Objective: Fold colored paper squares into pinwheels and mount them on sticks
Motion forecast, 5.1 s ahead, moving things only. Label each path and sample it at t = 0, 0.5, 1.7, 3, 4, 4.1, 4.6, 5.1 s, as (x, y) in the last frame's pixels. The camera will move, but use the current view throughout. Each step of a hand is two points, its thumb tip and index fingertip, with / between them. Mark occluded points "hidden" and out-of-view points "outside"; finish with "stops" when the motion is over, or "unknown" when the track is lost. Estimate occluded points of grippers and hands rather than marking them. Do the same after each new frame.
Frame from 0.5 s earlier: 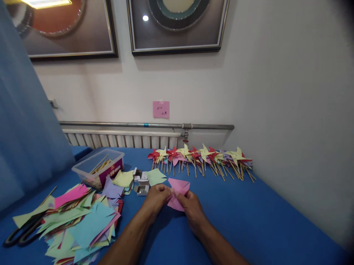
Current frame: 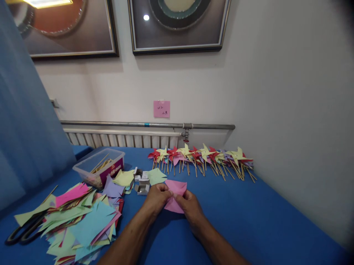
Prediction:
pink paper pinwheel: (175, 196) (175, 197) (175, 198) (178, 196) (182, 191) (181, 191) (180, 192) (181, 189)
left hand: (175, 191)/(168, 194) (173, 193)/(168, 195) (172, 194)/(168, 196) (173, 189)/(171, 193) (176, 194)/(179, 196) (175, 193)/(178, 196) (173, 192)/(174, 196) (172, 188)/(171, 189)

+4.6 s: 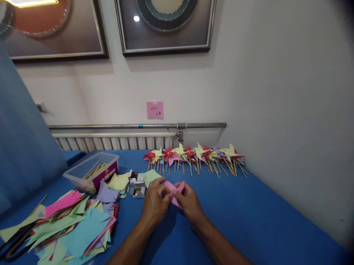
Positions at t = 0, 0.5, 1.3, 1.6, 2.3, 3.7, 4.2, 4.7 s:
left hand: (169, 193)/(170, 196) (167, 189)/(166, 190) (169, 193)/(165, 195) (170, 192)/(165, 195) (169, 191)/(165, 196) (134, 193)/(135, 195) (135, 191)/(136, 192) (143, 182)/(143, 186)

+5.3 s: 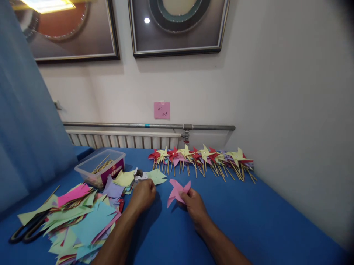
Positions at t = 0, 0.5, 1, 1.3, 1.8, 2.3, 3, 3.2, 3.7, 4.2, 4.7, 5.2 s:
left hand: (152, 188)/(153, 192) (159, 197)/(160, 199) (157, 203)/(162, 207) (155, 199)/(158, 202) (154, 195)/(157, 198) (153, 201)/(158, 202) (156, 202)/(159, 202) (155, 199)/(157, 202) (171, 192)/(171, 194) (176, 191)/(175, 195) stops

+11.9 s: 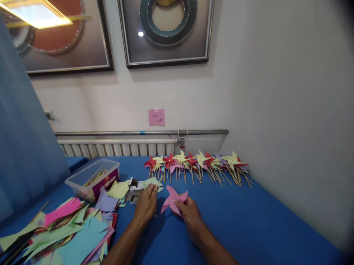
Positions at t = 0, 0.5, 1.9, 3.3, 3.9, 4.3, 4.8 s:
pink paper pinwheel: (174, 200) (175, 198) (179, 196) stops
wooden stick: (157, 187) (164, 197) (168, 202) stops
left hand: (156, 188)/(160, 191) (161, 198)/(163, 203) (165, 203)/(168, 208) (170, 200)/(169, 210) (170, 202)/(169, 209) stops

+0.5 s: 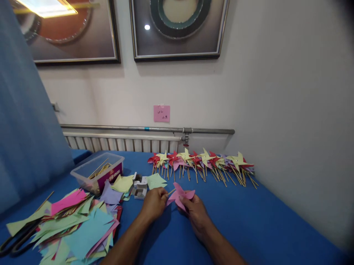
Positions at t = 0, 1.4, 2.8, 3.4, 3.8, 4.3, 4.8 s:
wooden stick: (169, 194) (172, 199) stops
left hand: (165, 195)/(167, 200) (170, 200)/(173, 205) (175, 197)/(174, 207) (174, 199)/(174, 206) stops

